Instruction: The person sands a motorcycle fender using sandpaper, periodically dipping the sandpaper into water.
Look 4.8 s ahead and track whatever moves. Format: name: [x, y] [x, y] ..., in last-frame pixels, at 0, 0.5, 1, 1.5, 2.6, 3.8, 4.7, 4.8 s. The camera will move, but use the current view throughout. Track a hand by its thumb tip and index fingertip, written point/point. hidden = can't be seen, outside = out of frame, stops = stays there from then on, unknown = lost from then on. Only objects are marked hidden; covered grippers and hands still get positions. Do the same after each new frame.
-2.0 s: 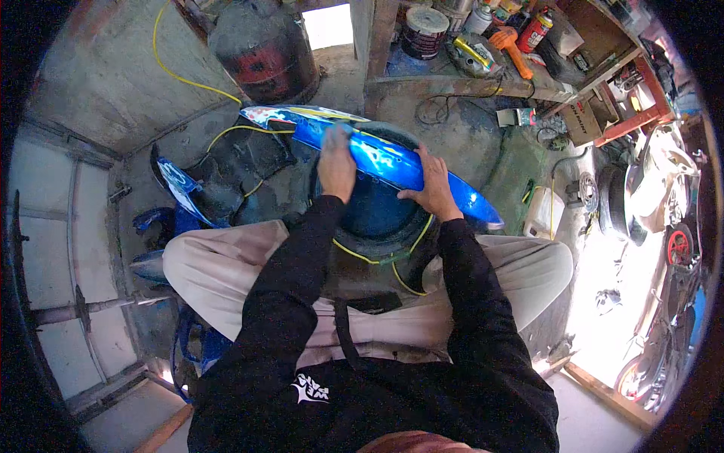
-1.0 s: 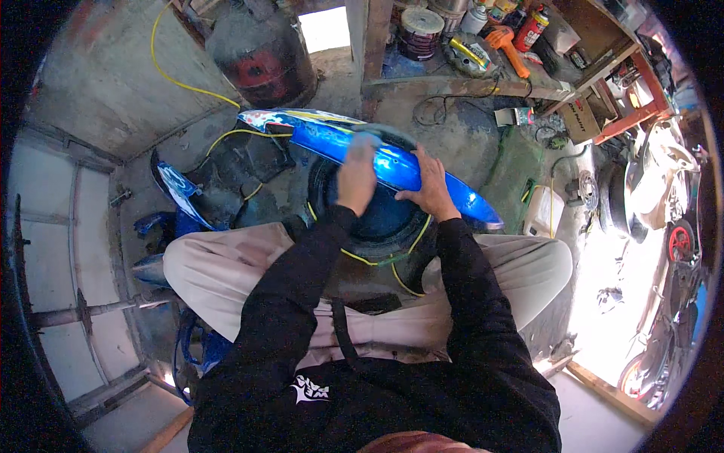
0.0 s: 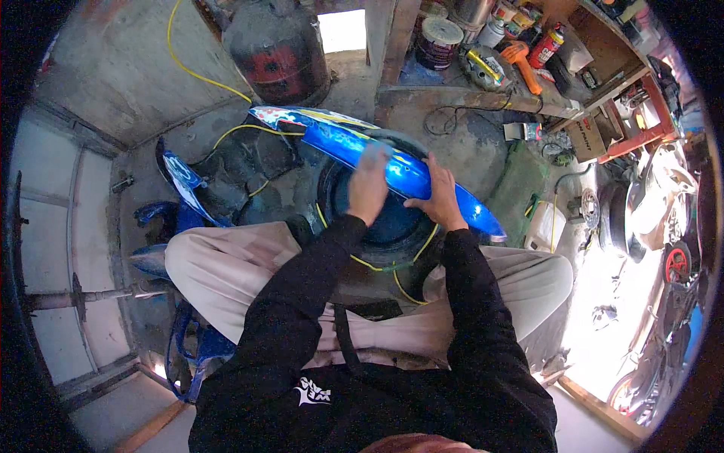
blue-grey sandpaper piece: [379, 151] [376, 148] [376, 148] [361, 143] [365, 147] [314, 132] [343, 151] [350, 157]
left hand: [383, 167]/[388, 153] [380, 163]/[383, 146] [380, 164]/[383, 147] [367, 154]/[367, 141] [368, 155]/[363, 135] [329, 142]/[324, 127] [359, 173]/[362, 155] [364, 176]/[366, 157]

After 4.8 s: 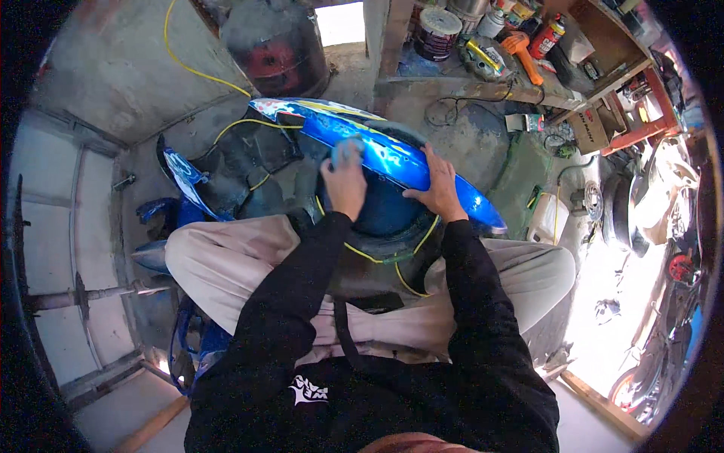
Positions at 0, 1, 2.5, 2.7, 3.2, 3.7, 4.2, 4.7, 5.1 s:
blue-grey sandpaper piece: [350, 149] [394, 174] [363, 147] [312, 126] [315, 125] [348, 123] [341, 122] [340, 122] [352, 126]
left hand: [364, 168]/[366, 149] [388, 183]/[395, 166] [367, 159]/[363, 136] [331, 132]/[320, 117] [328, 132]/[321, 115] [359, 138]/[361, 121] [353, 134]/[351, 117] [352, 138]/[352, 120] [358, 140]/[361, 122]

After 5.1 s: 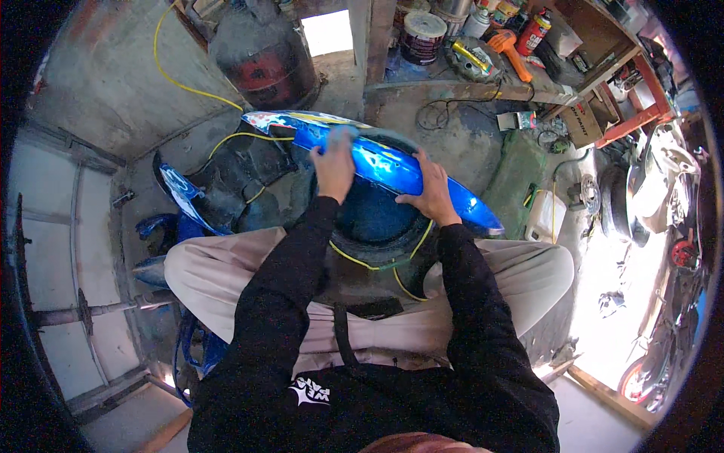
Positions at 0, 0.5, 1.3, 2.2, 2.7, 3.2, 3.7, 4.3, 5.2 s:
blue-grey sandpaper piece: [343, 135] [329, 131] [401, 172] [382, 156] [352, 145] [323, 137] [312, 137] [361, 164] [374, 175]
left hand: [350, 149]/[351, 131] [345, 146]/[343, 130] [395, 182]/[404, 166] [384, 168]/[386, 155] [362, 157]/[358, 139] [339, 150]/[328, 131] [330, 145]/[319, 130] [370, 177]/[366, 157] [377, 186]/[379, 167]

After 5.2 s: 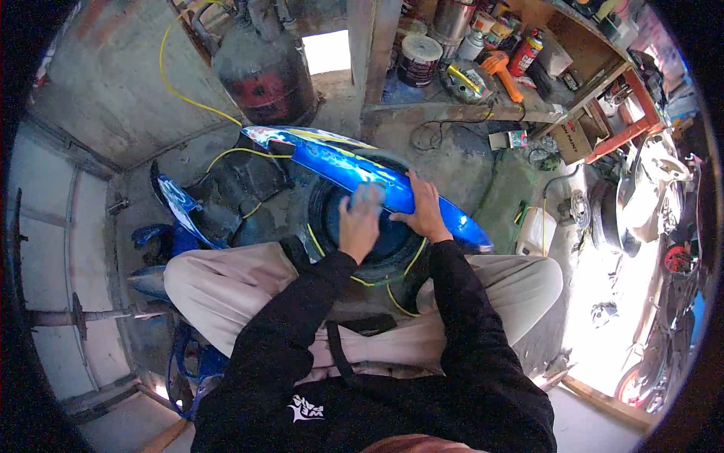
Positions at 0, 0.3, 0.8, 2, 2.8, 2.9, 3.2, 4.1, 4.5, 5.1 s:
blue-grey sandpaper piece: [369, 195] [338, 170] [331, 170] [390, 200] [334, 156] [389, 183] [326, 150] [322, 164] [346, 173] [315, 154]
left hand: [372, 205]/[374, 186] [353, 186]/[353, 169] [344, 183]/[342, 166] [384, 211]/[390, 192] [350, 167]/[345, 151] [385, 193]/[389, 177] [340, 161]/[338, 147] [338, 178]/[334, 160] [353, 185]/[348, 164] [328, 163]/[317, 146]

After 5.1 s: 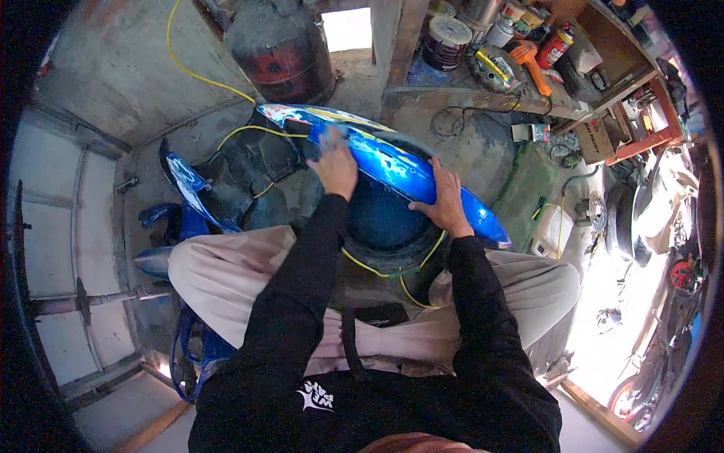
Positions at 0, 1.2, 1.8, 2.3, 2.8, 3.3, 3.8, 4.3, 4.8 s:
blue-grey sandpaper piece: [333, 135] [318, 125] [331, 129] [329, 125] [330, 126] [360, 138] [372, 144] [356, 192] [367, 197]
left hand: [347, 144]/[335, 127] [338, 130]/[325, 118] [351, 139]/[339, 123] [346, 133]/[335, 119] [345, 133]/[335, 119] [369, 149]/[362, 131] [376, 158]/[380, 143] [359, 176]/[366, 175] [378, 196]/[373, 190]
right hand: [411, 205]/[435, 153] [411, 205]/[435, 153] [409, 204]/[434, 153] [411, 205]/[436, 153] [410, 205]/[436, 154] [409, 204]/[434, 153] [410, 202]/[435, 152] [388, 197]/[387, 192] [389, 217]/[392, 213]

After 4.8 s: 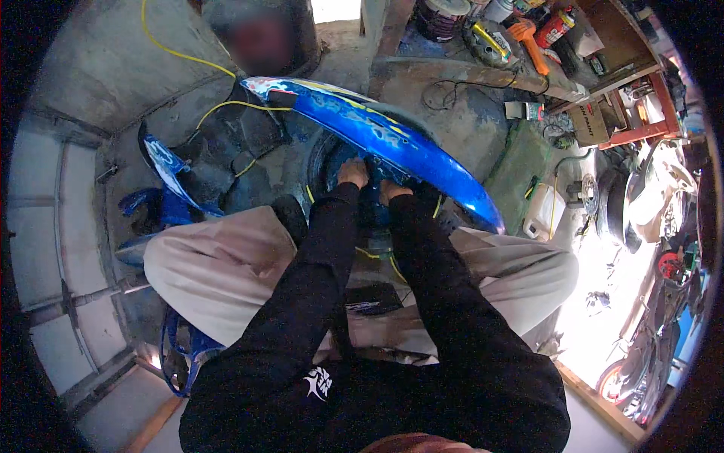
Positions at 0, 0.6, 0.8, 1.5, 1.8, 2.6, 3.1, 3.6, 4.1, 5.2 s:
blue-grey sandpaper piece: [354, 173] [363, 178] [366, 179] [367, 97] [368, 86] [348, 88] [364, 177] [370, 188] [369, 185] [365, 146]
left hand: [365, 172]/[360, 165] [365, 175]/[363, 167] [360, 171]/[356, 164] [353, 93]/[371, 81] [353, 81]/[375, 70] [329, 86]/[350, 74] [354, 175]/[355, 168] [371, 180]/[371, 173] [360, 171]/[356, 166] [347, 136]/[359, 130]
right hand: [377, 194]/[380, 189] [367, 188]/[373, 184] [368, 187]/[374, 183] [378, 115]/[374, 110] [376, 99]/[368, 94] [364, 96]/[359, 90] [373, 196]/[378, 194] [376, 199]/[381, 183] [381, 198]/[384, 186] [388, 171]/[379, 173]

